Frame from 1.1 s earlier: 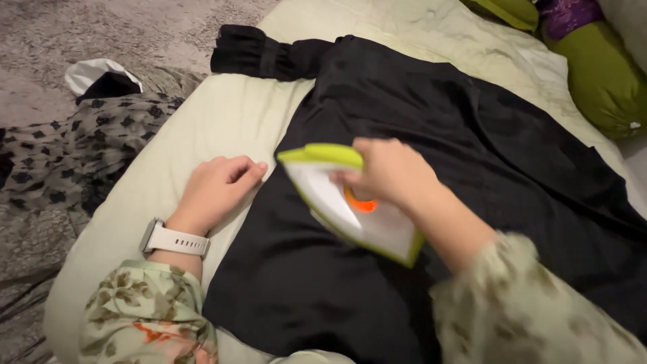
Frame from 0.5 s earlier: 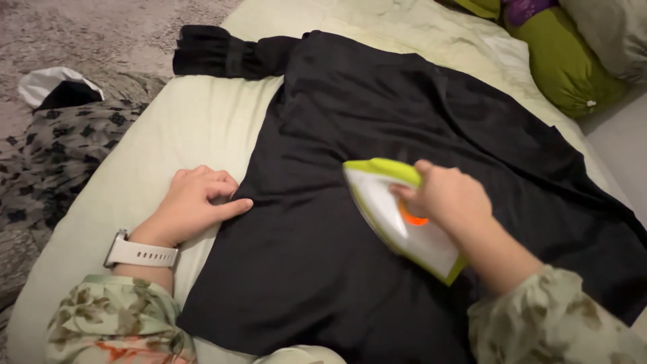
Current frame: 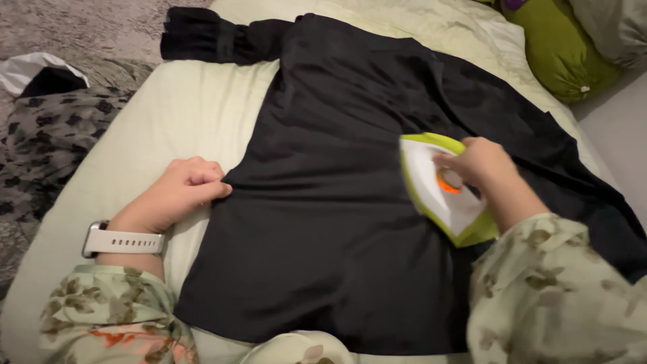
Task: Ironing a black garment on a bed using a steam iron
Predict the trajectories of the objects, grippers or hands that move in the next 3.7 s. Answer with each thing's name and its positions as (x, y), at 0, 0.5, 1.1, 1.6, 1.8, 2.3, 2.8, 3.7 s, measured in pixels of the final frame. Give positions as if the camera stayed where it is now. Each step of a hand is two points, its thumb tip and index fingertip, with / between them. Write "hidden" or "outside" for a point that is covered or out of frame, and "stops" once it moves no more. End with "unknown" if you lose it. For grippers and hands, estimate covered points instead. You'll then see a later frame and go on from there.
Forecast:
green and white steam iron: (447, 189) (314, 179) (468, 193) (419, 187) (351, 181) (425, 217) (526, 227) (360, 222)
black satin blouse: (369, 182) (396, 181) (384, 186) (380, 189) (384, 184) (385, 184) (387, 187) (400, 179)
left hand: (228, 189)/(192, 189) (189, 140)/(190, 159) (236, 179)/(215, 188) (229, 176)/(215, 186) (224, 171)/(225, 178) (223, 176)/(213, 187) (222, 174)/(207, 184) (222, 180)/(222, 192)
right hand: (432, 158)/(463, 149) (298, 147)/(320, 138) (458, 161)/(484, 164) (408, 157)/(430, 152) (341, 154)/(358, 135) (415, 192)/(439, 182) (516, 194)/(541, 204) (345, 205)/(373, 192)

